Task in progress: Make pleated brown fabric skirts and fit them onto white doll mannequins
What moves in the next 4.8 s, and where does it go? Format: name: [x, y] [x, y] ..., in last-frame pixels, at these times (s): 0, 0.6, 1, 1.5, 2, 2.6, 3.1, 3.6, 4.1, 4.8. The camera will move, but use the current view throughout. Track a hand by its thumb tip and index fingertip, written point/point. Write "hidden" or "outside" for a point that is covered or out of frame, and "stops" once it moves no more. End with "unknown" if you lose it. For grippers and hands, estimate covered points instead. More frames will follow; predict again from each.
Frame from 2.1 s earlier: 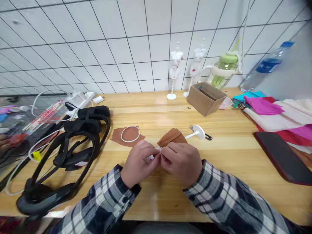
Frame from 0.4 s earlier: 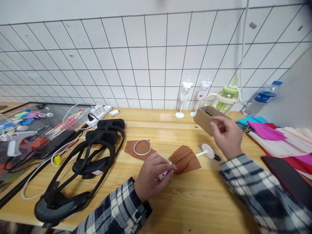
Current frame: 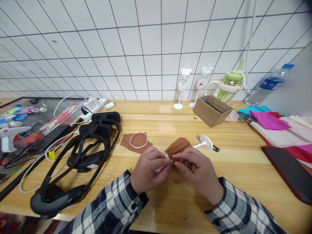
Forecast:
white doll mannequin with brown pleated skirt: [175, 150] [179, 149] [180, 153] [181, 163] [182, 159] [179, 163] [178, 163] [179, 163] stops
left hand: [169, 165]/[175, 165] [171, 169]/[176, 169] [168, 167]/[166, 152] [171, 154]/[173, 146] [177, 160]/[177, 154] [176, 154]/[178, 153] [177, 155]/[180, 154] [180, 156]/[180, 155] [179, 156]/[180, 156] [181, 157]/[183, 154]
right hand: [177, 164]/[173, 160] [176, 166]/[177, 169] [204, 136]/[209, 116] [194, 148]/[195, 129] [187, 158]/[181, 139] [187, 157]/[183, 149] [185, 156]/[183, 156] [184, 156]/[184, 158] [189, 155]/[185, 145] [187, 154]/[185, 154]

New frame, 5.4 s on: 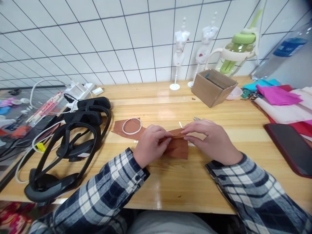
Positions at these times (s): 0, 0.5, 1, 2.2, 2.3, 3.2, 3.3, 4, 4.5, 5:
thin white tape roll: [132, 126] [133, 126] [136, 111] [163, 135] [162, 135] [164, 146] [165, 147] [126, 124] stops
left hand: [170, 138]/[173, 136] [131, 131]/[132, 130] [135, 126]/[135, 125] [165, 152]/[173, 146] [164, 152]/[172, 145] [166, 158]/[169, 161] [162, 156]/[165, 161] [159, 144]/[160, 140] [166, 160]/[168, 163] [165, 154]/[170, 155]
right hand: [186, 135]/[183, 133] [206, 119]/[202, 118] [187, 137]/[182, 130] [171, 151]/[180, 153] [172, 150]/[176, 144] [172, 157]/[169, 158] [175, 162]/[171, 165] [173, 150]/[171, 151] [176, 146]/[176, 147] [170, 153]/[169, 155]

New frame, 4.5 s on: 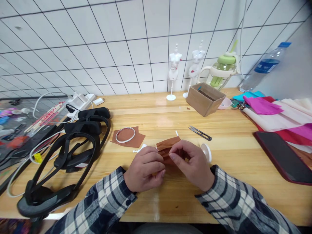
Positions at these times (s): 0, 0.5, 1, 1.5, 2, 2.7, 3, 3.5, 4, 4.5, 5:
left hand: [163, 169]/[165, 172] [162, 163]/[166, 164] [160, 162]/[171, 146] [160, 161]/[167, 156] [161, 158]/[166, 158] [161, 159]/[164, 163] [160, 159]/[165, 162] [164, 160]/[166, 163] [165, 162]/[171, 161] [158, 161]/[166, 158] [159, 161]/[166, 158]
right hand: [172, 155]/[172, 156] [166, 162]/[166, 164] [172, 155]/[166, 148] [169, 154]/[166, 155] [168, 161]/[163, 157] [166, 162]/[161, 161] [166, 162]/[162, 161] [168, 160]/[164, 160] [174, 156]/[172, 156] [202, 119]/[199, 115] [213, 91]/[206, 88]

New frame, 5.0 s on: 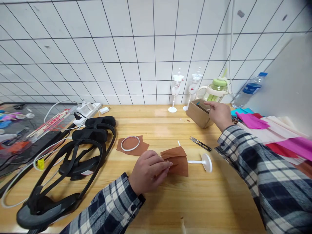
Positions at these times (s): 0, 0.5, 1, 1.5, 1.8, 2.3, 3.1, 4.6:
white doll mannequin with brown pleated skirt: [174, 161] [174, 161] [171, 163] [171, 164] [170, 166] stops
left hand: [166, 167]/[173, 165] [165, 168]/[171, 168] [165, 169]/[171, 168] [167, 168]/[172, 169] [163, 164]/[171, 159] [164, 158]/[166, 155] [164, 158]/[167, 157] [167, 160]/[168, 160]
right hand: [211, 106]/[204, 103] [190, 133]/[186, 130] [174, 167]/[169, 164] [171, 167]/[172, 168] [175, 162]/[175, 164] [173, 164]/[168, 164] [174, 160]/[170, 161] [172, 161]/[171, 160]

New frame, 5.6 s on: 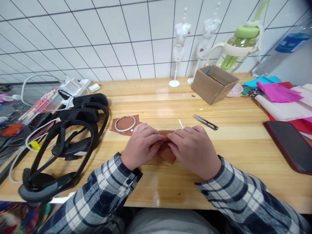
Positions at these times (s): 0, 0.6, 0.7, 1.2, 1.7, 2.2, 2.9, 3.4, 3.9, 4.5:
white doll mannequin with brown pleated skirt: [166, 146] [166, 146] [165, 147] [164, 146] [165, 147] [165, 147] [165, 149] [165, 152] [166, 150] [166, 138]
left hand: [162, 141]/[166, 140] [161, 140]/[164, 139] [161, 140]/[164, 141] [161, 140]/[164, 140] [160, 140]/[163, 140] [161, 142]/[163, 142] [160, 144]/[163, 145] [162, 151]/[164, 149] [161, 150]/[164, 141] [170, 159]/[182, 145]
right hand: [171, 141]/[171, 142] [171, 141]/[172, 143] [168, 143]/[170, 144] [168, 142]/[171, 145] [170, 140]/[172, 145] [168, 143]/[171, 146] [169, 144]/[173, 150] [169, 149]/[170, 152] [189, 156]/[186, 147] [185, 141]/[187, 145]

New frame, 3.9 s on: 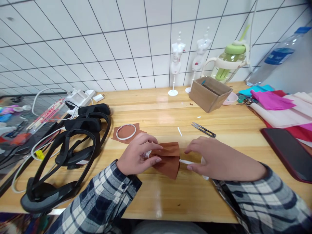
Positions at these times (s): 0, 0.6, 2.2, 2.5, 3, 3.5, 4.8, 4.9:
white doll mannequin with brown pleated skirt: [165, 158] [165, 146] [164, 126] [165, 127] [167, 130] [168, 130] [165, 141] [165, 142]
left hand: [160, 158]/[163, 149] [170, 167]/[181, 153] [143, 127]/[144, 122] [144, 127]/[145, 122] [146, 129]/[146, 123] unknown
right hand: [188, 164]/[185, 155] [184, 148]/[186, 153] [177, 132]/[175, 131] [178, 135]/[172, 128] [177, 138]/[172, 131] [178, 145]/[168, 127] [187, 143]/[179, 139] [184, 145]/[178, 141]

